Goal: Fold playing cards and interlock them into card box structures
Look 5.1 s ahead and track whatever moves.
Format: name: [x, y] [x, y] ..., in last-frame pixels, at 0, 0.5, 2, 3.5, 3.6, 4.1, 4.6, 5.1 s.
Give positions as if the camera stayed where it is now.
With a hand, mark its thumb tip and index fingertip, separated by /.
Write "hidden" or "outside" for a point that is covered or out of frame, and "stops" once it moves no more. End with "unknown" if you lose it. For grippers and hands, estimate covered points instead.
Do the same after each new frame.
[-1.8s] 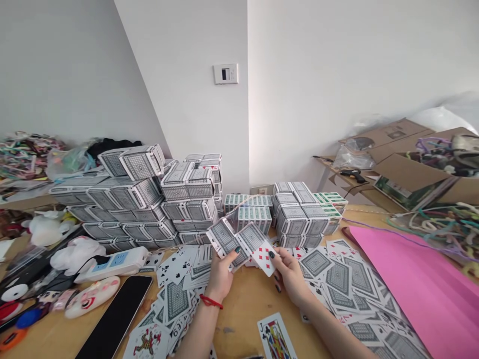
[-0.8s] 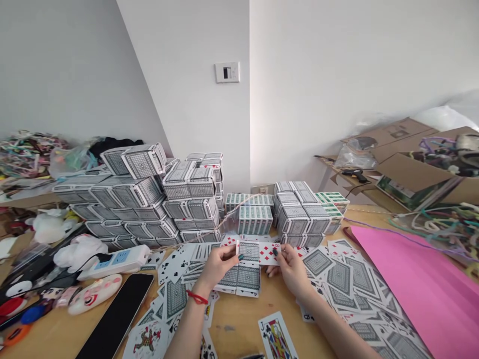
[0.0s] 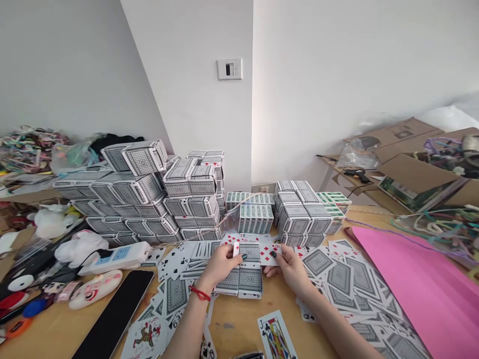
left hand: [245, 258]/[244, 257] [240, 255]/[239, 257] [242, 255]/[231, 265] stops
right hand: [273, 252]/[278, 257] [279, 249]/[282, 256] [273, 251]/[274, 258] [268, 255]/[267, 262] [267, 256]/[266, 262] [263, 254]/[268, 262] [265, 251]/[270, 266] [263, 257]/[267, 264]

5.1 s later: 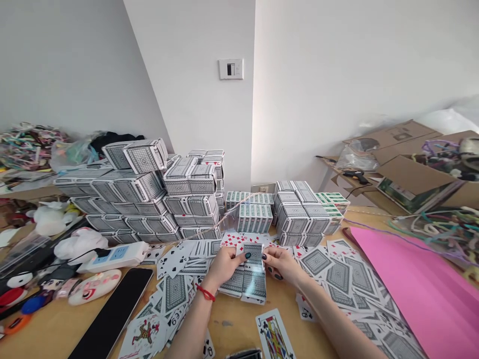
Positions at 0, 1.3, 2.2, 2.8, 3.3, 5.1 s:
interlocked folded playing card panel: [249, 273] [249, 266] [257, 266] [261, 266] [257, 249] [236, 251]
left hand: [249, 256]/[232, 263] [243, 248]/[239, 255] [241, 254]/[243, 241] [246, 254]/[247, 244] [239, 249]/[237, 238] [225, 240]/[226, 231]
right hand: [262, 255]/[265, 263] [261, 259]/[263, 266] [266, 254]/[264, 247] [270, 251]/[268, 242] [271, 252]/[271, 246] outside

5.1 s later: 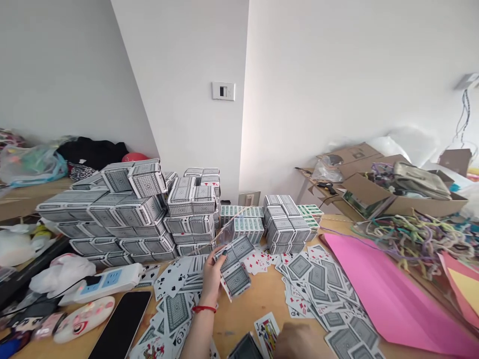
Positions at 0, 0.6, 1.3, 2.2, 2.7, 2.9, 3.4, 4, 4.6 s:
interlocked folded playing card panel: [234, 263] [228, 255] [257, 267] [295, 263] [266, 282] [267, 280] [265, 279] [290, 266] [310, 266]
partly built playing card box: [245, 349] [245, 349] [245, 349] [245, 349] [245, 349] [245, 349] [262, 299] [261, 282] [253, 278]
left hand: [225, 254]/[223, 245] [213, 249]/[208, 241] [253, 258]/[249, 238] [253, 227]/[251, 215] [260, 255]/[262, 245] [262, 249]/[264, 239] [273, 238]/[277, 238] [251, 265]/[262, 258] [232, 268]/[240, 263]
right hand: [283, 354]/outside [260, 254]/[257, 242] [270, 266]/[268, 259] [290, 277]/[288, 250] [293, 297]/[262, 275] [287, 298]/[268, 268] [277, 311]/[262, 263] [293, 288]/[292, 257] [309, 281]/[310, 254]

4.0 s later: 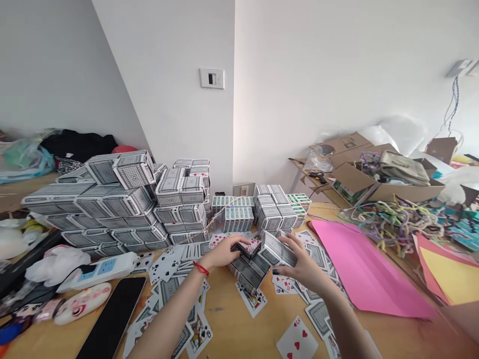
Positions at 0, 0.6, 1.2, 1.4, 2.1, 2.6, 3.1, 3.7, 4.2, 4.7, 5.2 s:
interlocked folded playing card panel: [275, 250] [294, 250] [249, 259] [247, 258] [244, 259] [242, 259] [242, 258] stops
partly built playing card box: [249, 266] [242, 264] [236, 271] [236, 271] [234, 273] [235, 273] [235, 272] [237, 273] [241, 273] stops
left hand: [239, 252]/[250, 245] [223, 254]/[231, 250] [221, 249]/[231, 245] [218, 252]/[229, 246] [219, 263]/[227, 249] [233, 285]/[229, 247] [230, 280]/[228, 247] [229, 274]/[233, 248] [226, 271]/[234, 255] stops
right hand: [277, 270]/[278, 243] [292, 264]/[295, 239] [258, 279]/[250, 249] [255, 279]/[248, 249] [253, 275]/[245, 248] [252, 276]/[243, 247] [251, 275]/[243, 247] [252, 275]/[244, 247] [253, 268]/[245, 246] stops

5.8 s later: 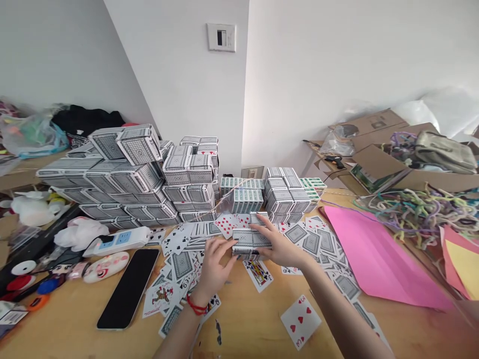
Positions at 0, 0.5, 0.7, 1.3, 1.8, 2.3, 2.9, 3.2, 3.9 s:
left hand: [234, 255]/[237, 243] [235, 255]/[239, 248] [234, 254]/[240, 251] [235, 259]/[239, 251] [236, 260]/[242, 251] [248, 256]/[250, 235] [248, 254]/[252, 240] [250, 254]/[248, 239] [249, 254]/[248, 246]
right hand: [260, 250]/[250, 226] [261, 252]/[251, 229] [264, 247]/[256, 229] [272, 252]/[273, 240] [274, 252]/[274, 241] [277, 251]/[274, 242] [277, 248]/[270, 239] [276, 247]/[269, 239] [277, 248]/[269, 244]

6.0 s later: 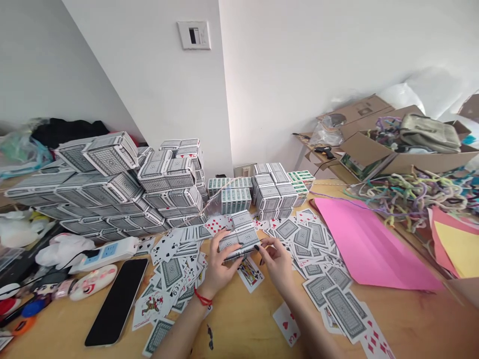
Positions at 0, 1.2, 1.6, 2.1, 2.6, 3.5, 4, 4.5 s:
interlocked folded playing card panel: [239, 237] [237, 237] [238, 236] [239, 238] [240, 236] [242, 232] [243, 229] [244, 226]
partly built playing card box: [241, 250] [239, 249] [240, 249] [240, 249] [234, 240] [236, 239] [237, 236] [234, 234]
left hand: [238, 256]/[240, 248] [236, 255]/[240, 248] [236, 256]/[241, 250] [239, 257]/[243, 249] [235, 268]/[232, 245] [245, 253]/[236, 233] [250, 252]/[246, 242] [252, 250]/[256, 248]
right hand: [260, 247]/[262, 246] [261, 255]/[253, 246] [259, 257]/[252, 248] [260, 248]/[262, 245] [258, 250]/[258, 232] [245, 257]/[259, 236] stops

